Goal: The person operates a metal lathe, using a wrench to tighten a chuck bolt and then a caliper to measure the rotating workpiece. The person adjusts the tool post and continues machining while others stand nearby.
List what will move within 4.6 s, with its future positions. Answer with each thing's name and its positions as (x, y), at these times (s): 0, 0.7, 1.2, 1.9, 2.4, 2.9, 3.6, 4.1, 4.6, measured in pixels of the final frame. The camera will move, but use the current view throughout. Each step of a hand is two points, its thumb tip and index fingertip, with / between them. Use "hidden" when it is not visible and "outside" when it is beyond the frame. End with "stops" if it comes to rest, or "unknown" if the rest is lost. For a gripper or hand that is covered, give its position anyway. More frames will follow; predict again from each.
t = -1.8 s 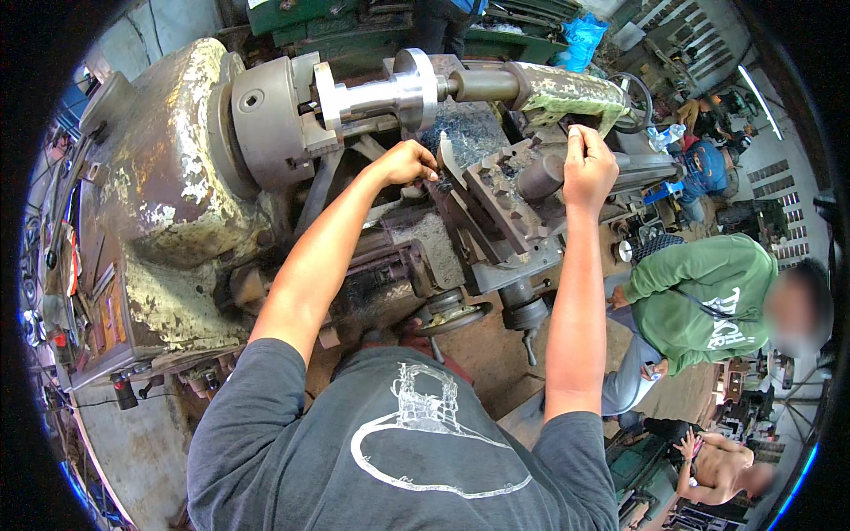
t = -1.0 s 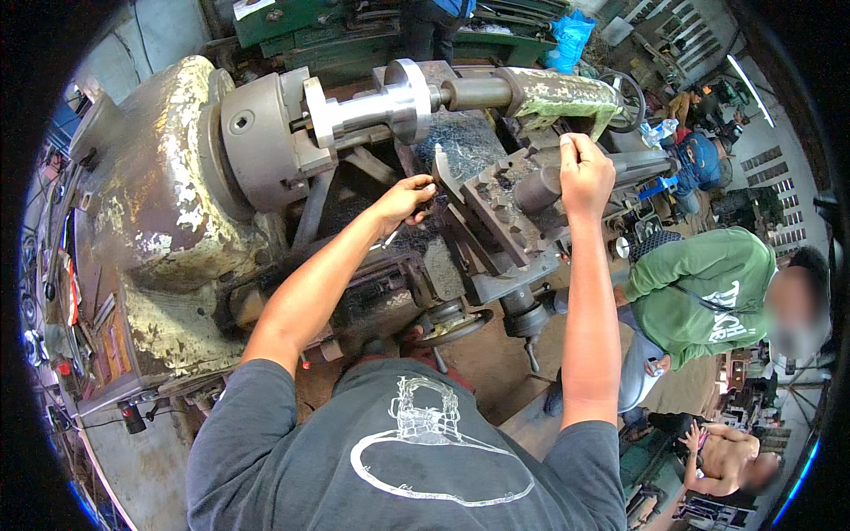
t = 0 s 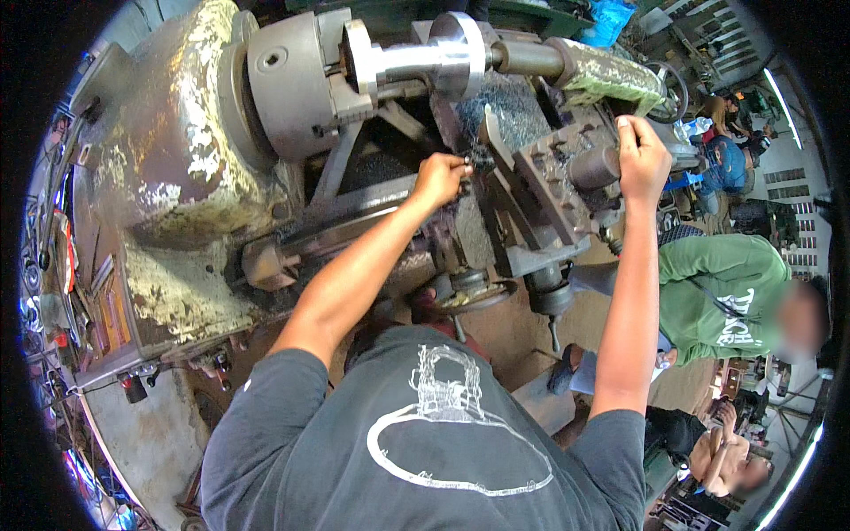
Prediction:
slim metal caliper: (467, 167) (471, 152) (469, 149) (450, 140) (430, 157) (443, 152) (444, 151) (423, 150) (428, 139)
left hand: (470, 164)/(467, 160) (471, 154)/(474, 146) (475, 152)/(474, 144) (454, 142)/(456, 141) (435, 144)/(446, 134) (443, 139)/(450, 127) (447, 153)/(422, 151) (433, 143)/(411, 156) (430, 136)/(415, 148)
right hand: (624, 116)/(624, 115) (623, 119)/(624, 117) (623, 117)/(622, 116) (619, 121)/(620, 119) (429, 186)/(413, 181) (426, 151)/(422, 139) (436, 147)/(411, 136) (418, 146)/(404, 140) (419, 133)/(392, 128)

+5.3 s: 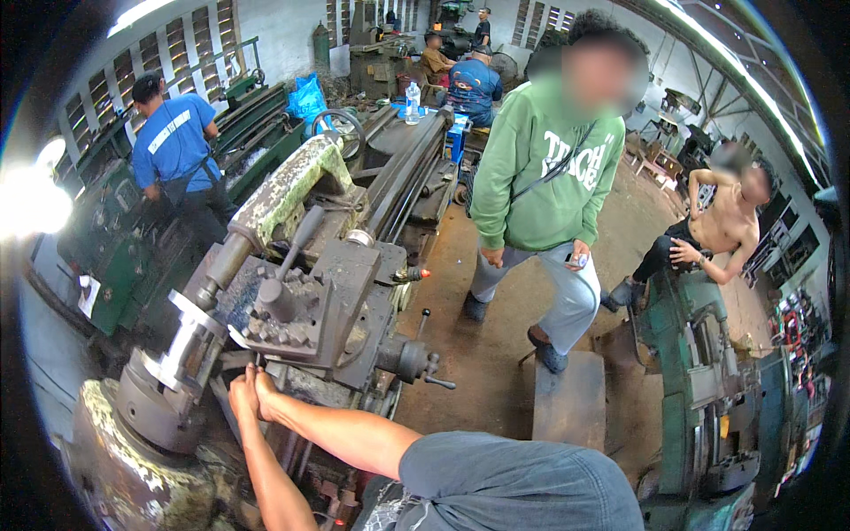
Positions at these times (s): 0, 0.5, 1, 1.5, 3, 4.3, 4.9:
slim metal caliper: (256, 365) (257, 366) (255, 372) (257, 370) (259, 384) (277, 367) (267, 372)
left hand: (249, 364)/(253, 380) (248, 365)/(252, 385) (248, 369)/(253, 386) (254, 370)/(252, 382) (257, 365)/(258, 361) (270, 350)/(270, 347) (260, 356)/(263, 353)
right hand: (255, 364)/(238, 379) (250, 368)/(234, 380) (250, 372)/(235, 386) (259, 369)/(242, 383) (258, 379)/(247, 387) (263, 379)/(258, 376) (265, 385)/(257, 381)

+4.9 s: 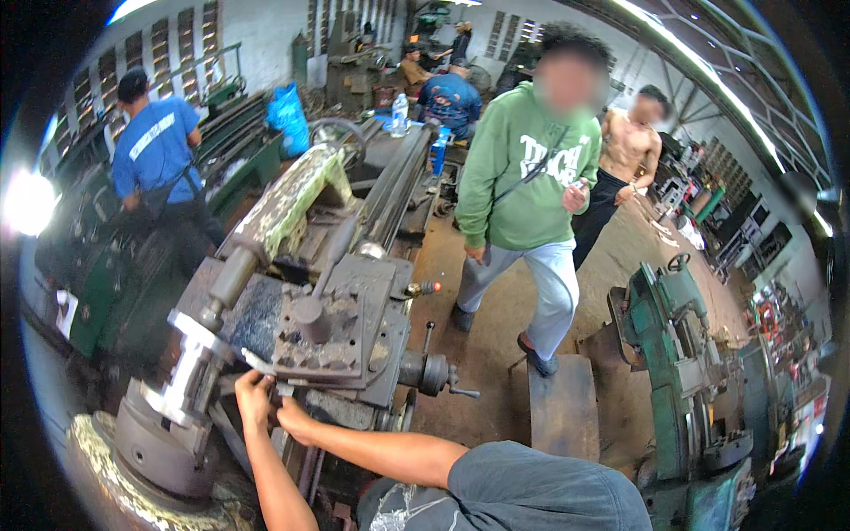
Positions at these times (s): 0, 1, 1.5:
left hand: (270, 379)/(272, 376) (249, 394)/(249, 397) (256, 399)/(254, 394)
right hand: (272, 409)/(262, 405) (260, 380)/(255, 373) (262, 387)/(259, 376)

